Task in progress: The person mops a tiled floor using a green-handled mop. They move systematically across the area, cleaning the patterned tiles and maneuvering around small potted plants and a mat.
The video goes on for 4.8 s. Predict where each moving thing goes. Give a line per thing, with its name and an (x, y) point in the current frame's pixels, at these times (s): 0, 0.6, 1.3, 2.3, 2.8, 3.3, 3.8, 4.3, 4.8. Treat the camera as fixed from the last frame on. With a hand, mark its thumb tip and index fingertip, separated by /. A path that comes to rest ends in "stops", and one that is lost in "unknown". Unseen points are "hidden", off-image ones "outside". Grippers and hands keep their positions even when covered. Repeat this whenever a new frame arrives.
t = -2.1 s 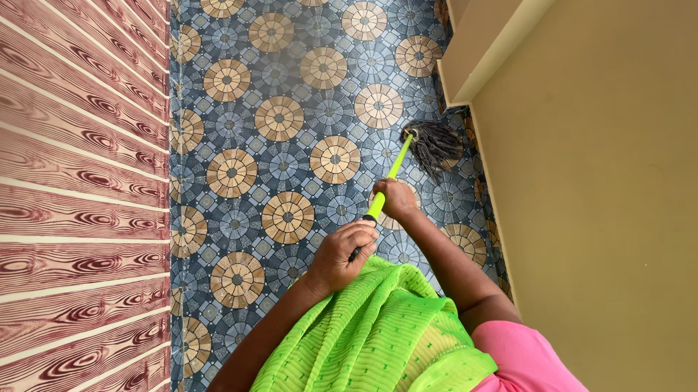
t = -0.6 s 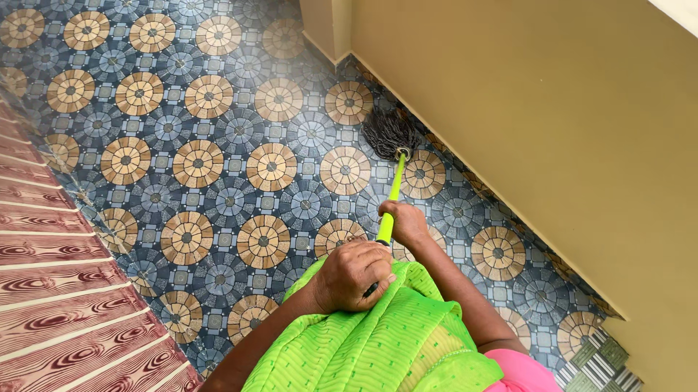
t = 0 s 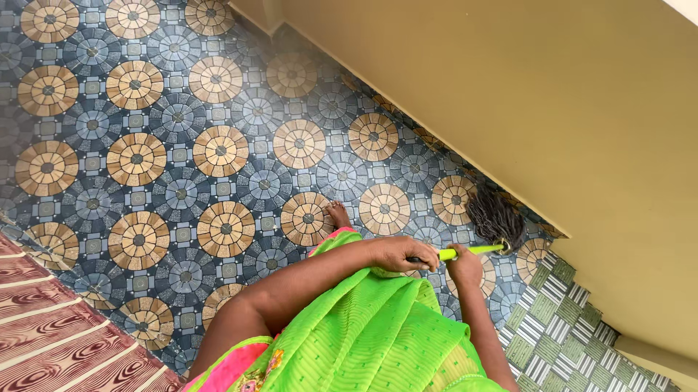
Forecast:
green-handled string mop: (480, 249) (448, 258) (255, 210) (182, 143) (250, 68) (291, 99) (134, 79) outside outside
left hand: (426, 272)/(433, 272) (360, 259)/(369, 259) (274, 333)/(274, 315) (286, 155)/(288, 138) (287, 137)/(291, 119) (182, 97)/(191, 89) (84, 125)/(78, 106) (11, 158)/outside outside
right hand: (444, 254)/(448, 246) (397, 251)/(396, 247) (258, 253)/(256, 245) (228, 177)/(224, 174) (277, 120)/(267, 116) (261, 133)/(264, 125) (182, 125)/(174, 118) (68, 177)/(63, 178) outside

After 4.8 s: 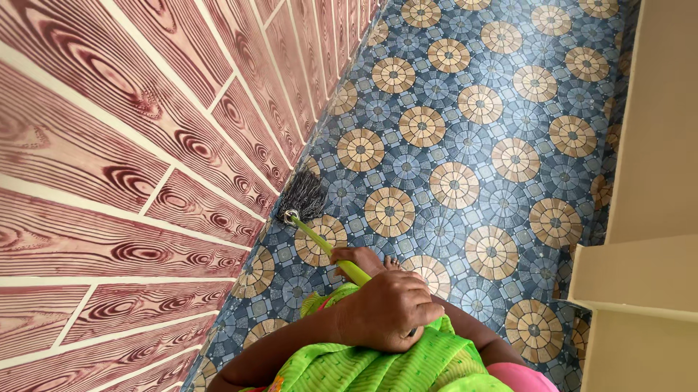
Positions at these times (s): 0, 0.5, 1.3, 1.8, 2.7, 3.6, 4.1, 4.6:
green-handled string mop: (315, 237) (412, 143) (523, 174) (516, 161) (411, 15) outside (591, 8) (577, 64)
left hand: (420, 325)/(428, 315) (478, 220)/(486, 215) (470, 153)/(491, 144) (480, 93)/(477, 98) (450, 46)/(439, 39) outside outside outside
right hand: (339, 268)/(334, 262) (408, 189)/(407, 179) (472, 193)/(475, 190) (471, 166)/(476, 167) (403, 83)/(401, 74) (483, 40)/(484, 35) (540, 65)/(539, 59) (531, 80)/(534, 83)

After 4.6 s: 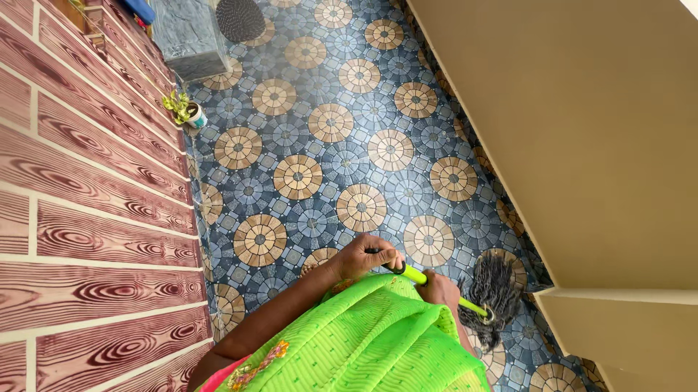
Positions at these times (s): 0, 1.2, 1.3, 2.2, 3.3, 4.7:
green-handled string mop: (468, 305) (253, 135) (229, 136) (233, 93) (400, 62) outside
left hand: (395, 252)/(391, 265) (255, 216)/(254, 207) (252, 215)/(251, 205) (311, 103)/(302, 107) (358, 41)/(356, 48) outside
right hand: (419, 282)/(422, 276) (283, 187)/(278, 181) (270, 190)/(260, 185) (269, 137)/(263, 131) (381, 106)/(383, 101) (324, 40)/(324, 37)

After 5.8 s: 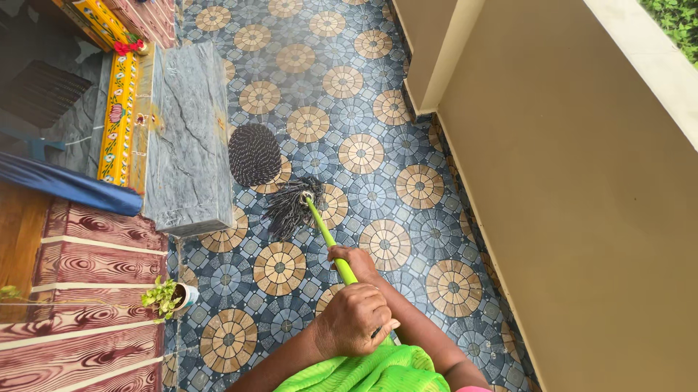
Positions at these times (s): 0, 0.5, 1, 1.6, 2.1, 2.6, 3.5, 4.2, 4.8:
green-handled string mop: (321, 223) (417, 179) (450, 239) outside outside (390, 294) (340, 289) outside outside
left hand: (394, 325)/(378, 322) (427, 273)/(420, 265) (402, 335)/(395, 321) (402, 358)/(399, 358) (406, 345)/(409, 352) (312, 345)/(316, 341) outside outside outside
right hand: (334, 256)/(330, 261) (405, 222)/(400, 218) (415, 271)/(412, 264) (428, 373)/(431, 369) (413, 373)/(422, 373) (358, 292)/(364, 290) (331, 313)/(332, 307) outside outside

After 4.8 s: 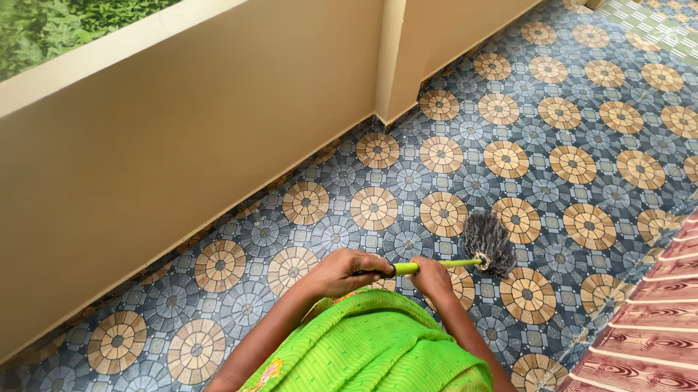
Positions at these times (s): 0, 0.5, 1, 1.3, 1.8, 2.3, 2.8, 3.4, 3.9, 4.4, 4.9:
green-handled string mop: (454, 264) (451, 331) (391, 241) (327, 231) (271, 274) (344, 218) (456, 252) (411, 295) (450, 269) (335, 215) (268, 225)
left hand: (377, 280)/(390, 270) (377, 274)/(387, 271) (363, 309)/(374, 295) (350, 310)/(360, 298) (368, 292)/(380, 279) (376, 311)/(398, 310) (380, 290)/(402, 293) (385, 243)/(392, 233) (391, 290)/(401, 286) (335, 304)/(338, 291) (316, 314)/(329, 297)
right hand: (408, 274)/(412, 268) (396, 302)/(407, 301) (371, 267)/(375, 262) (330, 255)/(333, 258) (305, 282)/(303, 277) (350, 250)/(349, 243) (418, 266)/(421, 263) (408, 296)/(414, 295) (415, 270)/(419, 270) (337, 237)/(338, 239) (288, 266)/(287, 261)

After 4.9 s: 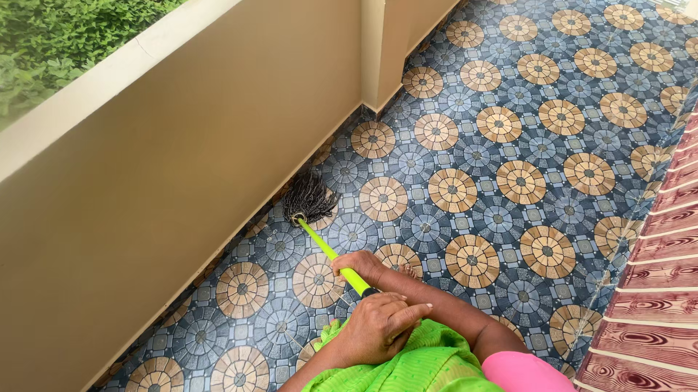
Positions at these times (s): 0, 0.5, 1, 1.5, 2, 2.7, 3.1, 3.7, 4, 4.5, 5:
green-handled string mop: (321, 243) (384, 157) (503, 116) (550, 131) (514, 166) (588, 35) outside outside outside outside outside
left hand: (414, 328)/(427, 309) (459, 218)/(473, 202) (520, 172)/(539, 162) (519, 101)/(536, 90) (519, 72)/(519, 87) (568, 12)/(570, 13) (591, 5)/outside outside outside outside outside
right hand: (338, 278)/(337, 274) (381, 203)/(381, 197) (474, 159)/(475, 156) (504, 153)/(508, 153) (487, 158)/(494, 165) (540, 76)/(547, 75) (545, 20)/(551, 18) (534, 3)/outside outside outside (556, 13)/(561, 19)

